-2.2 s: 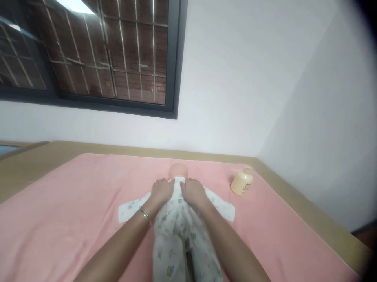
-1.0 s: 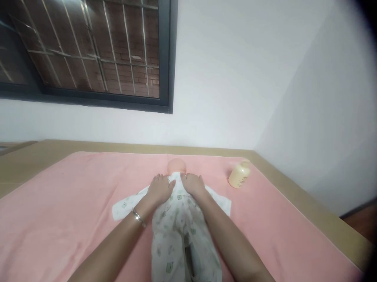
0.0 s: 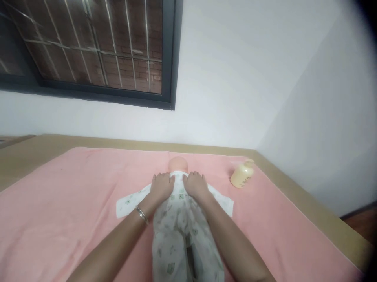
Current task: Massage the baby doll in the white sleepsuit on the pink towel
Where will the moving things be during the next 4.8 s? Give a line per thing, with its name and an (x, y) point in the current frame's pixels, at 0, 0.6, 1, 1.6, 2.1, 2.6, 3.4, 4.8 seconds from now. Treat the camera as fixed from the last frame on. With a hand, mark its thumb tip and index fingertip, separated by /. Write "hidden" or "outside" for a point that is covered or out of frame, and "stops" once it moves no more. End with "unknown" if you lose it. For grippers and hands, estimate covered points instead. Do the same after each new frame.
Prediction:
right hand: (185, 176)/(190, 176) (186, 174)/(189, 177) (183, 177)/(186, 176) (182, 175)/(187, 178) (183, 174)/(188, 179) (183, 175)/(188, 180) (184, 175)/(188, 179) (183, 188)/(184, 178)

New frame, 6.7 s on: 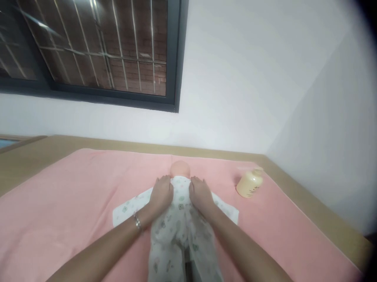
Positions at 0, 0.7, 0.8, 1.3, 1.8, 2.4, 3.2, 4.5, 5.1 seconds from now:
left hand: (169, 184)/(173, 182) (176, 200)/(176, 184) (176, 200)/(176, 185) (179, 183)/(170, 185) (179, 183)/(171, 186) (179, 183)/(172, 184) (176, 179)/(169, 178) (177, 177)/(173, 183) unknown
right hand: (194, 184)/(190, 182) (192, 181)/(189, 186) (193, 185)/(190, 187) (191, 180)/(190, 186) (190, 182)/(191, 187) (190, 182)/(190, 185) (188, 196)/(190, 184) (187, 190)/(190, 191) (184, 191)/(188, 186)

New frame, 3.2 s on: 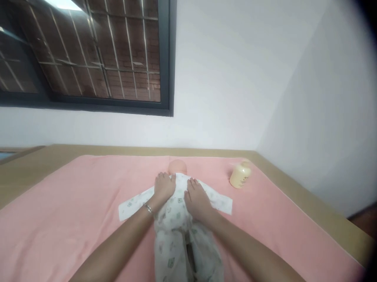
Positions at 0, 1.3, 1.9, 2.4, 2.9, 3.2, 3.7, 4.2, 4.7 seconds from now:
right hand: (186, 190)/(188, 180) (185, 184)/(188, 186) (182, 185)/(186, 181) (185, 181)/(187, 181) (186, 171)/(187, 179) (180, 188)/(186, 179) (184, 174)/(187, 181) (183, 175)/(187, 181) (183, 176)/(187, 182)

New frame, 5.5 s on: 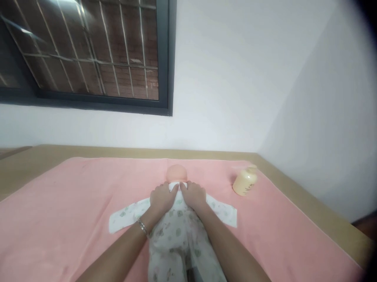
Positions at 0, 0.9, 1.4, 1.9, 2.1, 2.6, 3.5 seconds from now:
baby doll in white sleepsuit: (179, 222) (169, 230) (168, 229) (169, 231) (169, 231) (172, 226) (176, 228)
left hand: (176, 184)/(169, 189) (202, 228)/(202, 211) (203, 238)/(200, 230) (202, 239)/(199, 235) (202, 237)/(199, 234) unknown
right hand: (181, 183)/(186, 188) (190, 176)/(182, 169) (166, 206)/(156, 197) (171, 199)/(162, 188) stops

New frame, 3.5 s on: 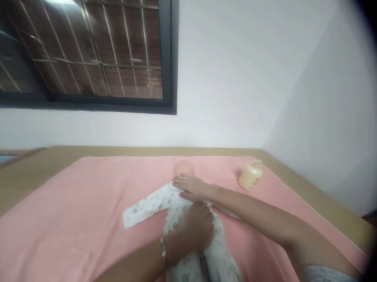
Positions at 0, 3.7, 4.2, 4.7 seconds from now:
baby doll in white sleepsuit: (190, 217) (191, 226) stops
right hand: (179, 194)/(171, 183) (197, 175)/(199, 152) (198, 181)/(199, 154) (176, 209)/(177, 170)

